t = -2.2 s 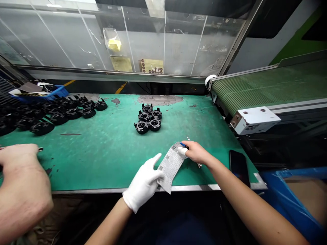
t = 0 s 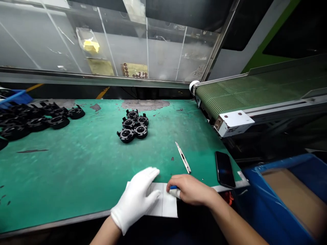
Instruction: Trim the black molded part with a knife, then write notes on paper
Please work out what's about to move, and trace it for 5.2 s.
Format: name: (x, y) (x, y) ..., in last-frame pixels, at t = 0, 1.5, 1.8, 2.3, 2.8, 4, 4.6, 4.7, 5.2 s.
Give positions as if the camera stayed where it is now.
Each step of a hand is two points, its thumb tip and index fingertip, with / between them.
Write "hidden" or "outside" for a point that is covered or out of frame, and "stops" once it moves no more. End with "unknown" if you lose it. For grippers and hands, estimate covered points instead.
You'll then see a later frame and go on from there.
white paper slip: (156, 201) (147, 193) (145, 196) (145, 196) (145, 196) (149, 188) (152, 191) stops
blue pen: (179, 188) (167, 169) (168, 170) (183, 152) (167, 159) (168, 171) (170, 178) (167, 177) (160, 186)
blue pen cap: (173, 187) (156, 176) (157, 177) (153, 174) (153, 174) (158, 181) (183, 176) (177, 174) (170, 184)
left hand: (154, 190)/(157, 172) (157, 180)/(159, 174) (157, 180)/(160, 175) (153, 178)/(156, 176) (154, 178)/(156, 175) (151, 197)/(154, 186) (137, 207)/(148, 196) (137, 207)/(146, 198) (144, 210)/(148, 195)
right hand: (178, 192)/(167, 193) (159, 167)/(158, 173) (161, 168)/(159, 172) (179, 154)/(176, 145) (167, 169)/(159, 155) (164, 179)/(160, 169) (164, 176)/(160, 175) (155, 178)/(155, 179) (147, 188)/(145, 188)

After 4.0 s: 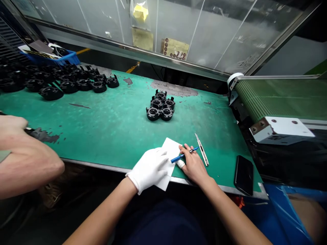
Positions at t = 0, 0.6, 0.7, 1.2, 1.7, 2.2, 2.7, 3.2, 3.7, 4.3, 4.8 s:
blue pen: (186, 154) (192, 160) (187, 158) (179, 163) (175, 166) (175, 167) (175, 168) (182, 164) (184, 163) (194, 158) (209, 158)
blue pen cap: (175, 159) (206, 162) (199, 158) (190, 165) (185, 168) (185, 169) (185, 169) (192, 166) (194, 163) (204, 160) (219, 161)
left hand: (168, 170)/(172, 161) (155, 173)/(165, 168) (155, 173)/(163, 169) (161, 177)/(165, 168) (157, 178)/(160, 172) (157, 179)/(160, 173) (156, 179)/(158, 175) (156, 177)/(160, 175) stops
right hand: (181, 159)/(179, 149) (186, 155)/(180, 154) (177, 155)/(175, 157) (166, 161)/(164, 160) (162, 166)/(160, 165) (163, 167)/(160, 164) (163, 168)/(161, 168) (170, 163)/(168, 163) (172, 161)/(171, 162) (183, 156)/(182, 157) (194, 155)/(193, 155)

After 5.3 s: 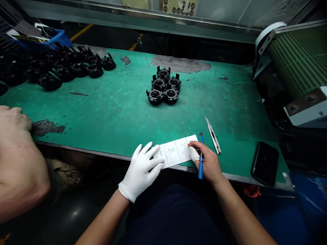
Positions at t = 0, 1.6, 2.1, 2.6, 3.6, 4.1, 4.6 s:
blue pen: (201, 156) hidden hidden hidden (205, 163) (200, 163) (200, 160)
blue pen cap: (201, 171) hidden hidden hidden (189, 162) stops

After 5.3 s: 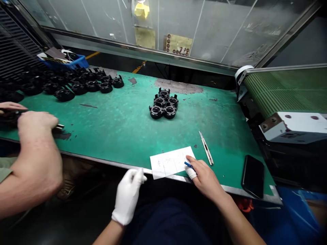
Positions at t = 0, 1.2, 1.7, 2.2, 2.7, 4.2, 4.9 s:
blue pen: (193, 169) (197, 174) (199, 174) (200, 170) (182, 172) (188, 171) (188, 169)
blue pen cap: (188, 164) (182, 177) (184, 178) (182, 181) (165, 182) (167, 177) (167, 174)
left hand: (144, 172)/(144, 180) (182, 182)/(183, 182) (183, 181)/(185, 180) (182, 186)/(185, 184) (166, 186)/(165, 187) (168, 180)/(172, 170) (168, 178)/(169, 173)
right hand: (189, 169)/(186, 168) (190, 165)/(187, 174) (196, 164)/(192, 173) (193, 163)/(187, 162) (171, 170)/(171, 171) (177, 168)/(179, 171) (180, 164)/(182, 170)

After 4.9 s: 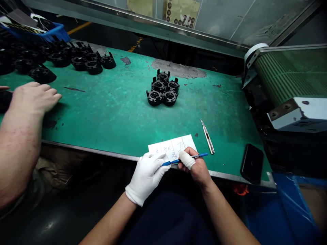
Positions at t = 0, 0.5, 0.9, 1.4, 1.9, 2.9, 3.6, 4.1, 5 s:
blue pen: (189, 159) (180, 157) (176, 155) (176, 159) (179, 157) (199, 138) (209, 138) (204, 139) (209, 143)
blue pen cap: (167, 163) (165, 162) (162, 160) (159, 165) (164, 163) stops
right hand: (180, 154)/(183, 160) (179, 155)/(178, 155) (172, 155)/(172, 156) (164, 164)/(161, 162) (171, 158)/(165, 164) (191, 136)/(189, 138) (198, 135)/(195, 136) (195, 136)/(193, 137) (196, 140)/(194, 139)

